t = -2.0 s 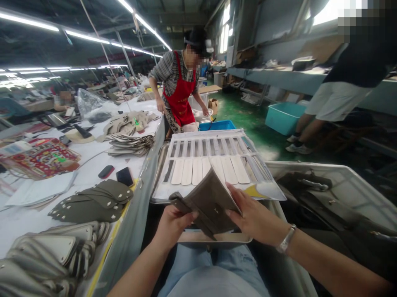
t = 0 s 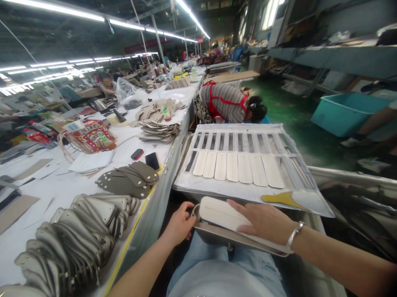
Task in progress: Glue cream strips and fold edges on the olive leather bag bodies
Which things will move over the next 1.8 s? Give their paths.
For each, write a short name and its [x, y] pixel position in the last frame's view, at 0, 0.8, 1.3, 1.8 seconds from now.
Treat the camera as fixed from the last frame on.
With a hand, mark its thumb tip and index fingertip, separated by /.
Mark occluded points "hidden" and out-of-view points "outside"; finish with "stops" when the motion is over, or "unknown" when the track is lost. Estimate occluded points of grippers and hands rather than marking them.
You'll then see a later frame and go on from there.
olive leather bag body: [239, 238] [229, 223] [234, 222] [239, 224]
cream strip: [239, 223] [224, 224] [241, 225] [246, 224]
left hand: [194, 216]/[195, 208] [194, 216]/[199, 202] [238, 225]/[236, 229] [250, 237]/[266, 234]
right hand: [239, 228]/[228, 203] [234, 237]/[222, 207] [261, 209]/[251, 195] [291, 240]/[270, 221]

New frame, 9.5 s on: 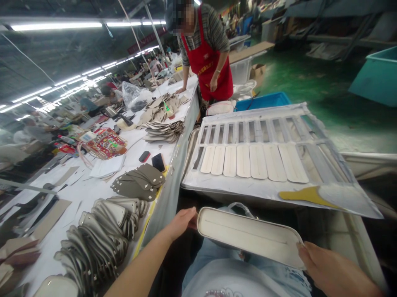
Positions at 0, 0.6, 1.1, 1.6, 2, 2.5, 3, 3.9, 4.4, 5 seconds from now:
olive leather bag body: [249, 242] [247, 236] [238, 236] [238, 236] [240, 236] [242, 240] [246, 240] [251, 244] [250, 242] [245, 228]
cream strip: [250, 237] [247, 234] [235, 234] [235, 234] [237, 234] [238, 234] [246, 235] [254, 244] [258, 249] [245, 237]
left hand: [195, 208]/[199, 221] [204, 216]/[197, 220] outside/[290, 258] [287, 295]/[287, 254] [288, 293]/[288, 252] [267, 278]/[267, 233] [205, 220]/[208, 213] [268, 232]/[272, 238] [261, 239]/[274, 235] [224, 220]/[241, 221]
right hand: [314, 258]/[296, 253] [301, 242]/[304, 263] [302, 236]/[304, 265] unknown

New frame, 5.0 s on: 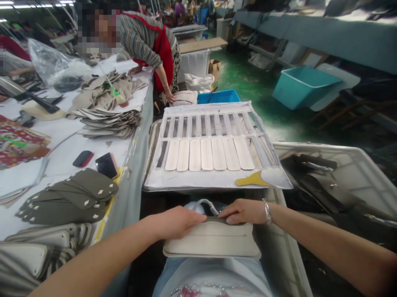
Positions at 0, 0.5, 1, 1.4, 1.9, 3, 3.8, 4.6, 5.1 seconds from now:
olive leather bag body: [212, 229] [205, 231] [205, 232] [213, 227] [215, 241] [212, 242] [210, 240] [200, 238] [195, 236]
cream strip: [212, 239] [204, 240] [205, 237] [213, 238] [215, 247] [212, 245] [210, 242] [200, 240] [194, 239]
left hand: [191, 228]/[208, 223] [175, 229]/[190, 222] [163, 232]/[176, 220] [184, 233]/[188, 223] [238, 264]/[239, 260] [234, 253]/[235, 260] [205, 250]/[202, 257] [181, 251]/[181, 242] [170, 246]/[171, 250]
right hand: [228, 223]/[219, 220] [196, 220]/[190, 222] [172, 222]/[174, 225] [224, 218]/[216, 218] [264, 268]/[257, 264] [248, 250]/[243, 265] [235, 249]/[229, 260] [201, 246]/[197, 257] [194, 244]/[189, 254]

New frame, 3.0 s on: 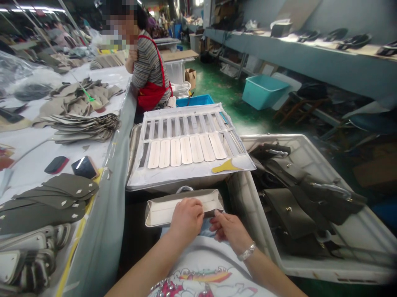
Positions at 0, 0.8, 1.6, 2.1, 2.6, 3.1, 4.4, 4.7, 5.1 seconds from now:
olive leather bag body: [184, 206] [183, 205] [174, 204] [169, 204] [167, 201] [171, 199] [194, 198] [190, 197] [184, 208]
cream strip: [184, 208] [183, 206] [174, 206] [169, 205] [167, 203] [171, 201] [196, 200] [194, 199] [183, 205]
yellow scraper: [225, 167] [225, 167] [225, 167] [225, 167] [225, 167] [225, 167] [231, 169] [237, 177] [231, 190]
left hand: [203, 213]/[203, 218] [179, 215]/[177, 221] [160, 219]/[159, 213] [150, 217]/[151, 221] [144, 218]/[145, 222] [141, 217]/[144, 220] [201, 203]/[210, 189] [204, 206]/[203, 180] [237, 196]/[239, 187]
right hand: [214, 210]/[211, 222] [204, 211]/[200, 220] [177, 213]/[175, 224] [172, 214]/[169, 224] [160, 214]/[156, 226] [149, 214]/[143, 230] [217, 171]/[218, 170] [235, 154]/[237, 154] [254, 157]/[251, 172]

